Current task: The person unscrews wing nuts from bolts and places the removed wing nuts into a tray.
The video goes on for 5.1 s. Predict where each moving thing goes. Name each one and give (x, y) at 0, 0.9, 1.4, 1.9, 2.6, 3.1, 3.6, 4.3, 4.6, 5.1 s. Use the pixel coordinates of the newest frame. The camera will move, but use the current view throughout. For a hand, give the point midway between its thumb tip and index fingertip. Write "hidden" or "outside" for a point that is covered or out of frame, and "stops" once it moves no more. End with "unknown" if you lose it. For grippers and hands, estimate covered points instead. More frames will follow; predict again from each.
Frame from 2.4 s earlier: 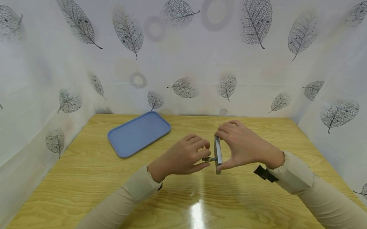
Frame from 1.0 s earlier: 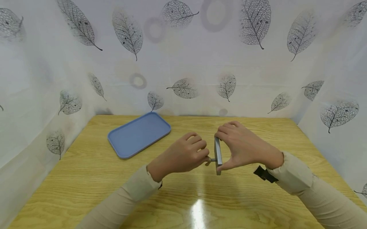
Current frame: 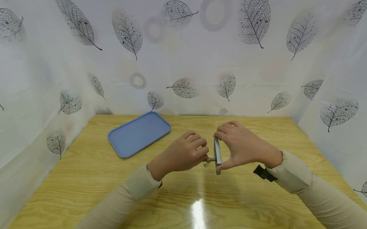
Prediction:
left hand: (206, 154) (207, 155) (207, 161) (207, 158) (206, 156) (206, 163) (206, 155) (206, 158) (206, 157) (206, 161)

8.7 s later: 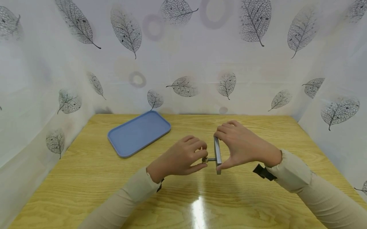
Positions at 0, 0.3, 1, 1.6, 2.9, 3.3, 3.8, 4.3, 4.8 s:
left hand: (205, 162) (206, 156) (205, 158) (204, 159) (204, 156) (204, 164) (203, 164) (205, 160) (204, 154)

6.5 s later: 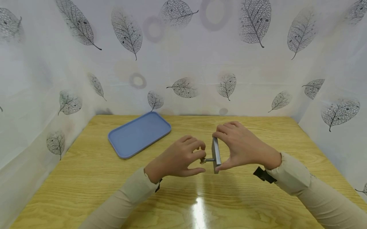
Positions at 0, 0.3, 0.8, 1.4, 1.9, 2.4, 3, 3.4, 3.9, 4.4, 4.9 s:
left hand: (203, 165) (203, 159) (202, 155) (203, 164) (203, 156) (202, 155) (204, 158) (203, 154) (203, 162) (202, 155) (202, 164)

